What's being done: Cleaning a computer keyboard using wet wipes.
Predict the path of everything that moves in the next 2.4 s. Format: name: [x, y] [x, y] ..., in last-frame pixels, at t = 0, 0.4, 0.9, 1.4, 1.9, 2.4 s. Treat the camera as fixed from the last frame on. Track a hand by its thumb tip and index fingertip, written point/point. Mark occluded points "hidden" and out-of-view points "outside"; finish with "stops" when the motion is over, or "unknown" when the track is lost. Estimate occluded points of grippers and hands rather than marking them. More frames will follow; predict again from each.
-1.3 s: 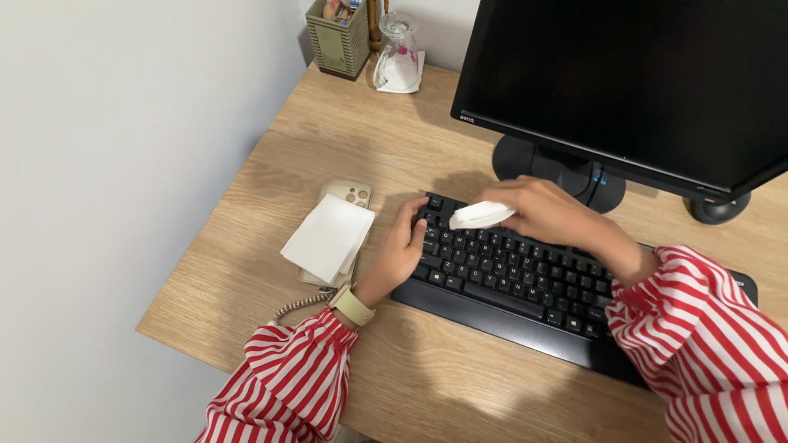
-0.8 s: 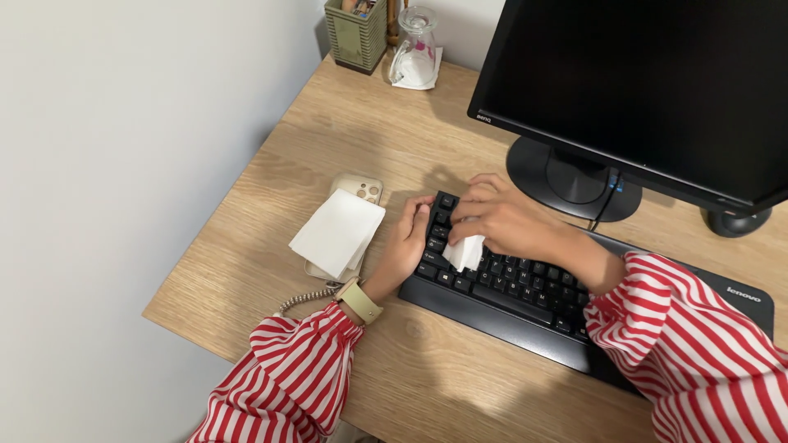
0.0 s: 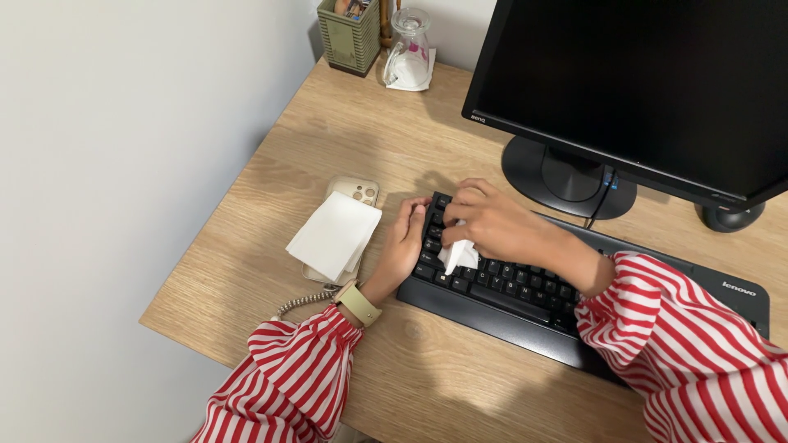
crumpled white wet wipe: [459, 255] [454, 227] [438, 223] [439, 226] [456, 212] [441, 222]
left hand: [420, 207]/[430, 201] [419, 209]/[427, 203] [402, 203]/[425, 200] [404, 204]/[426, 200] [438, 217]/[435, 217] [408, 205]/[415, 198]
right hand: [472, 240]/[449, 245] [478, 220]/[453, 212] [445, 235]/[448, 224] [446, 238]/[452, 228] [444, 238]/[453, 210] [435, 234]/[445, 223]

